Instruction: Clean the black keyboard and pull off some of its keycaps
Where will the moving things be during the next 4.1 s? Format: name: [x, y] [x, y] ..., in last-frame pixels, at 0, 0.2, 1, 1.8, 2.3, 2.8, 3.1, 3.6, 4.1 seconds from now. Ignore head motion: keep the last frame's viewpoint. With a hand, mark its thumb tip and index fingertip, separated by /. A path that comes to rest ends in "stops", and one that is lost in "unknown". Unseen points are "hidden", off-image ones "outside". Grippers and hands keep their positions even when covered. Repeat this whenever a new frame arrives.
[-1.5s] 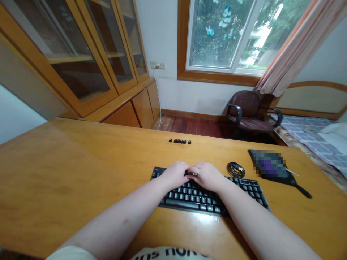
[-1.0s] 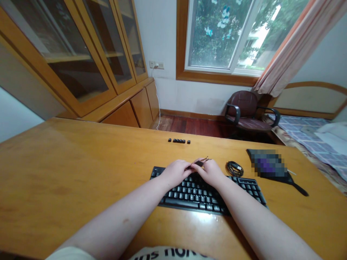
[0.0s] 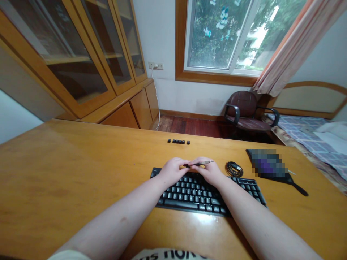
wire keycap puller with black handle: [197, 165] [198, 165] [198, 162] [204, 160] [197, 161] [212, 135] [195, 132] [194, 139] [192, 139]
black keycap: [186, 165] [187, 166] [185, 163] [188, 160] [191, 164] [205, 141] [194, 136] [192, 143] [191, 142]
left hand: [189, 169]/[193, 165] [188, 168]/[193, 164] [189, 167]/[191, 162] [188, 161]/[189, 159] [190, 164]/[188, 157] [192, 172]/[194, 167] stops
right hand: [192, 167]/[189, 166] [192, 167]/[189, 166] [193, 165]/[189, 165] [197, 164]/[194, 165] [191, 169]/[189, 164] [205, 143]/[205, 139] [194, 138]/[194, 136] [192, 144]/[193, 143] [192, 144]/[192, 143]

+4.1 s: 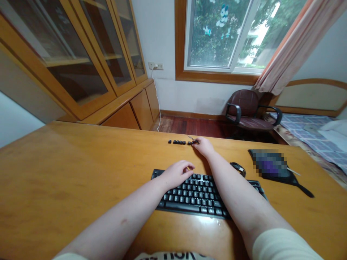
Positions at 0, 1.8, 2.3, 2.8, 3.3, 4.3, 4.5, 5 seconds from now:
black keyboard: [205, 196] [203, 196] [197, 194] stops
wire keycap puller with black handle: [193, 139] [218, 126] [202, 158] [193, 165] [194, 169] [199, 162] [199, 165] [204, 163]
black keycap: hidden hidden hidden hidden hidden [188, 167] [189, 168] [187, 159]
left hand: [192, 172]/[195, 169] [197, 198]/[201, 173] [192, 211]/[196, 171] [194, 180]/[193, 172] [193, 177]/[192, 177] [192, 170]/[194, 165] [192, 170]/[195, 168] [186, 160]/[188, 156]
right hand: [193, 145]/[193, 144] [214, 126]/[206, 127] [199, 160]/[197, 162] [192, 168]/[191, 169] [190, 173]/[191, 173] [198, 163]/[193, 165] [196, 166]/[190, 168] [202, 163]/[195, 163]

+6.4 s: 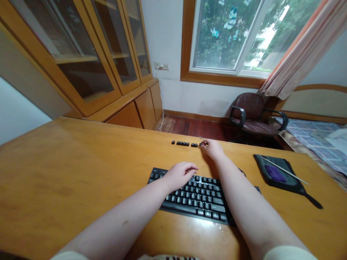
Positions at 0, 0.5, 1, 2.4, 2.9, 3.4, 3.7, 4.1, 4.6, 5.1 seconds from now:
wire keycap puller with black handle: [204, 141] [201, 141] [201, 141] [201, 142] [226, 127] [207, 166] [204, 168] [204, 169] [198, 179] [204, 170]
left hand: [195, 171]/[198, 171] [194, 171]/[198, 172] [195, 172]/[198, 172] [195, 173]/[198, 174] [196, 177]/[200, 175] [199, 185]/[198, 176] [199, 183]/[199, 178] [199, 182]/[198, 178] [196, 182]/[196, 181] [198, 181]/[198, 178]
right hand: [202, 146]/[201, 144] [200, 147]/[200, 146] [199, 147]/[200, 145] [199, 148]/[200, 145] [221, 131]/[211, 130] [202, 168]/[201, 171] [200, 170]/[199, 173] [199, 172]/[199, 174] [196, 182]/[195, 180] [200, 173]/[199, 175]

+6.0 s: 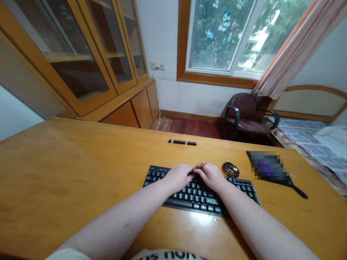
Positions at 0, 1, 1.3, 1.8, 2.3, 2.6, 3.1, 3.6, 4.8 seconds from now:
wire keycap puller with black handle: [199, 168] [209, 157] [208, 157] [207, 161] [205, 161] [206, 145] [204, 139] [202, 140] [201, 140]
black keycap: hidden [195, 168] [194, 168] [195, 166] [196, 166] [200, 150] [201, 144] [198, 144] [198, 144]
right hand: [195, 170]/[194, 172] [205, 157]/[203, 159] [206, 155]/[204, 158] [203, 161]/[200, 160] [197, 168]/[195, 164] [201, 152]/[201, 150] [200, 144]/[200, 143] [199, 146]/[199, 144] [198, 145]/[198, 142]

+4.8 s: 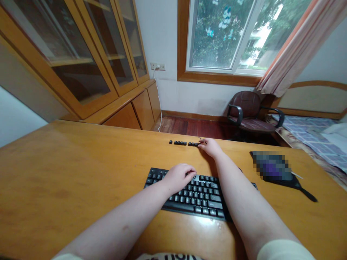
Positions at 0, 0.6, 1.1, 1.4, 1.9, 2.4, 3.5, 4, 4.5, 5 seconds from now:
wire keycap puller with black handle: [203, 141] [200, 141] [200, 141] [202, 141] [203, 140] [203, 140] [210, 134] [199, 138] [199, 139] [203, 138]
right hand: [199, 146]/[199, 142] [197, 146]/[197, 143] [197, 146]/[197, 143] [198, 145]/[198, 141] [200, 147]/[200, 144] [200, 147]/[200, 145] [207, 133]/[205, 132] [200, 139]/[196, 140] [200, 139]/[197, 140] [205, 136]/[202, 136]

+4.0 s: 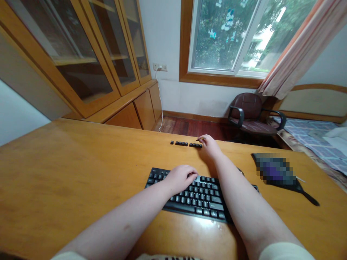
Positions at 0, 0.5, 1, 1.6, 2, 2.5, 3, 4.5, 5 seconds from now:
wire keycap puller with black handle: [200, 139] [200, 140] [205, 139] [199, 142] [199, 141] [200, 142] [199, 139] [199, 143] [187, 154]
left hand: [197, 175]/[198, 177] [196, 175]/[198, 177] [196, 175]/[198, 177] [196, 175]/[198, 177] [196, 175]/[198, 177] [196, 175]/[198, 177] [196, 175]/[198, 177] [192, 171]/[194, 167] [186, 161]/[188, 167]
right hand: [201, 140]/[198, 140] [201, 140]/[198, 141] [207, 137]/[204, 137] [201, 141]/[198, 141] [201, 140]/[198, 142] [202, 140]/[199, 142] [201, 139]/[199, 139] [202, 145]/[198, 145] [194, 148]/[192, 146]

